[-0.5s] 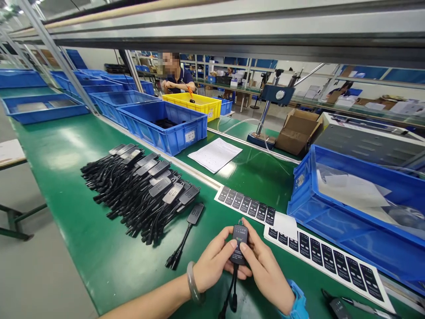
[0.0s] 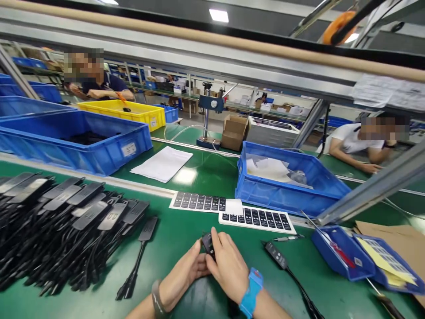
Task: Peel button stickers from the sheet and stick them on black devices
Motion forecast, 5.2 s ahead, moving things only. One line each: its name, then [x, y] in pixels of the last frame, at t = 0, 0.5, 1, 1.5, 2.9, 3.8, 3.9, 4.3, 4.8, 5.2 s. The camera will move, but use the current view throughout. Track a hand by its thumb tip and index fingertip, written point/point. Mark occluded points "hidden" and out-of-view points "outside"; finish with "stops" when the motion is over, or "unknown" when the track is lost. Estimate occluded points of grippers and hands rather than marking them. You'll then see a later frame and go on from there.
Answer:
black device with cable: [148, 229] [148, 229] [148, 229] [172, 228] [192, 238] [186, 236] [186, 238] [188, 234] [289, 256] hidden
black button sticker: [222, 205] [222, 205] [224, 204] [217, 209] [195, 239] [187, 237] [187, 238] [189, 232] hidden hidden
left hand: [200, 239]/[212, 235] [197, 230]/[195, 211] [196, 230]/[190, 212] [171, 236]/[168, 223] [195, 247]/[202, 229] [183, 233]/[191, 231] [183, 232]/[191, 230] [187, 232]/[193, 229] [189, 230]/[191, 213] [189, 231]/[188, 215]
right hand: [213, 255]/[211, 229] [251, 225]/[245, 216] [231, 198]/[232, 200] [228, 202]/[230, 203] [197, 227]/[201, 229] [187, 249]/[193, 217] [186, 250]/[190, 218] [189, 241]/[190, 219] [264, 245]/[256, 237] [212, 200]/[211, 202]

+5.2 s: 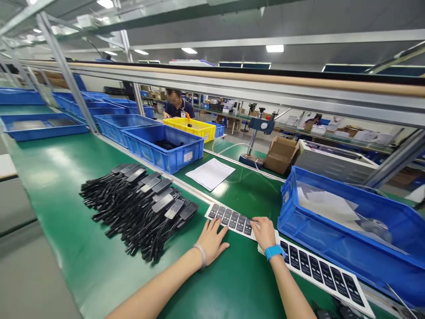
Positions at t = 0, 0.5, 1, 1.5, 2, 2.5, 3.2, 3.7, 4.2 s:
black device with cable: [188, 211] [192, 208] [204, 211] [232, 243] [236, 245] [236, 247] [237, 247] [231, 239] [232, 237]
black button sticker: [248, 228] [271, 224] [257, 230] [245, 238] [237, 246] [238, 248] [239, 249] [231, 239] [232, 235]
left hand: [227, 244]/[228, 228] [195, 214]/[194, 209] [206, 214]/[203, 204] [242, 262]/[239, 238] [242, 263]/[242, 239] [243, 261]/[244, 239] [244, 261]/[245, 241] [229, 234]/[236, 233] [231, 236]/[235, 230]
right hand: [253, 220]/[252, 222] [285, 222]/[285, 221] [268, 227]/[267, 227] [251, 229]/[253, 234] [241, 236]/[243, 237] [240, 236]/[242, 237] [241, 237]/[244, 237] [225, 259]/[232, 222] [230, 246]/[233, 220]

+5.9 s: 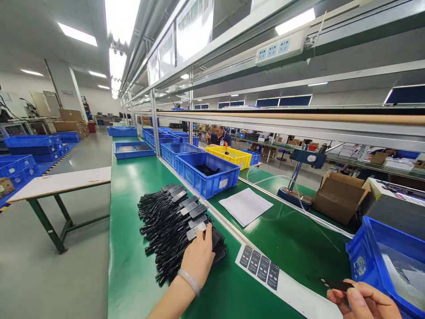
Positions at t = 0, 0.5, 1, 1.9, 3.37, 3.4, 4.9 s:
black device with cable: [207, 234] outside [266, 302] [270, 307] [260, 297] [258, 297] hidden
black button sticker: [301, 279] [290, 285] [278, 293] [270, 301] [259, 291] [258, 291] hidden
left hand: [207, 252]/[210, 227] outside outside/[273, 297] outside/[277, 292] [260, 285]/[266, 283] [260, 286]/[265, 282] [260, 318]/[257, 281]

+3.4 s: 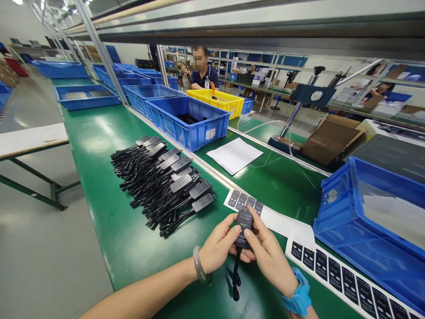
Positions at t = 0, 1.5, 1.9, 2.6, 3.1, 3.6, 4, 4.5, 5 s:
black device with cable: hidden hidden [183, 181] [242, 227] [249, 231] [250, 233] [251, 234] [249, 234] [240, 225]
black button sticker: [258, 208] [257, 211] [304, 206] [272, 216] [251, 231] [251, 234] [252, 235] [249, 234] [240, 224]
left hand: [246, 225]/[250, 219] [243, 239]/[242, 216] [188, 189]/[184, 179] [245, 227]/[241, 227] [254, 249]/[255, 227] [255, 249]/[257, 228] [255, 248]/[258, 225] [250, 240]/[253, 230] [243, 223]/[244, 216]
right hand: [247, 231]/[248, 207] [266, 202]/[265, 206] [324, 213]/[326, 211] [287, 215]/[286, 215] [258, 218]/[261, 221] [255, 221]/[258, 222] [256, 220]/[260, 224] [252, 222]/[258, 211] [244, 225]/[242, 207]

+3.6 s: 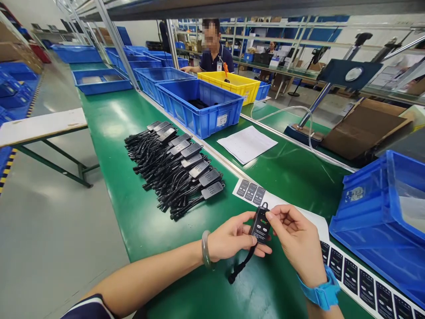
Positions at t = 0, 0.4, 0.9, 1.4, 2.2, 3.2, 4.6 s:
black device with cable: [260, 225] [261, 226] [259, 225] [249, 216] hidden hidden hidden
black button sticker: [262, 226] [263, 227] [259, 225] [249, 215] hidden hidden hidden
left hand: [266, 242]/[268, 220] [266, 240]/[269, 217] [261, 232]/[264, 222] [253, 214]/[254, 207] [249, 223]/[256, 208] [250, 222]/[247, 197] [255, 248]/[257, 232]
right hand: [267, 213]/[270, 215] [268, 212]/[272, 216] [263, 214]/[269, 203] [254, 216]/[253, 197] outside [276, 196]/[274, 195] unknown

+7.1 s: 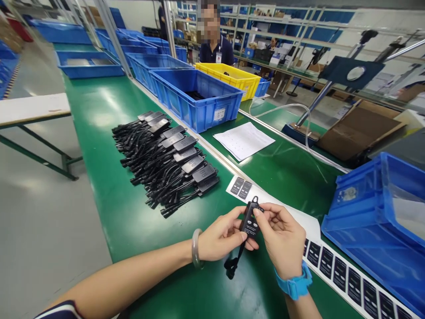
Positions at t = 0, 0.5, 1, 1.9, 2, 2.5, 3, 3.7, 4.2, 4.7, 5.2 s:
black device with cable: [251, 219] [244, 216] [240, 213] hidden hidden hidden hidden hidden hidden hidden hidden
black device with cable: hidden hidden hidden hidden hidden [202, 174] [202, 174] [215, 184] [241, 210] [245, 215] [246, 216]
black button sticker: [252, 220] [244, 216] [240, 212] hidden hidden hidden hidden hidden hidden hidden hidden
black button sticker: [245, 190] [245, 190] [245, 190] [245, 190] [245, 190] [257, 199] [254, 199] [278, 198] [260, 205] [247, 215] [248, 217]
white sticker backing sheet: [271, 205] [271, 205] [271, 205] [271, 205] [271, 205] [272, 210] [282, 216] [274, 230] stops
left hand: [253, 235]/[257, 215] [241, 206]/[250, 209] [244, 212]/[243, 205] [244, 227]/[243, 201] [243, 225]/[240, 199] [230, 208]/[235, 198] [230, 195]/[227, 183] [215, 192]/[213, 177] [249, 225]/[250, 207] [245, 236]/[255, 212] [251, 233]/[257, 213]
right hand: [256, 211]/[260, 207] [235, 226]/[245, 195] [241, 212]/[242, 193] [296, 257]/[292, 240] [267, 212]/[264, 204] [270, 192]/[269, 194] [270, 197]/[267, 200] [301, 198]/[295, 197] [274, 197]/[271, 201] [254, 201]/[253, 205] [252, 202]/[253, 206]

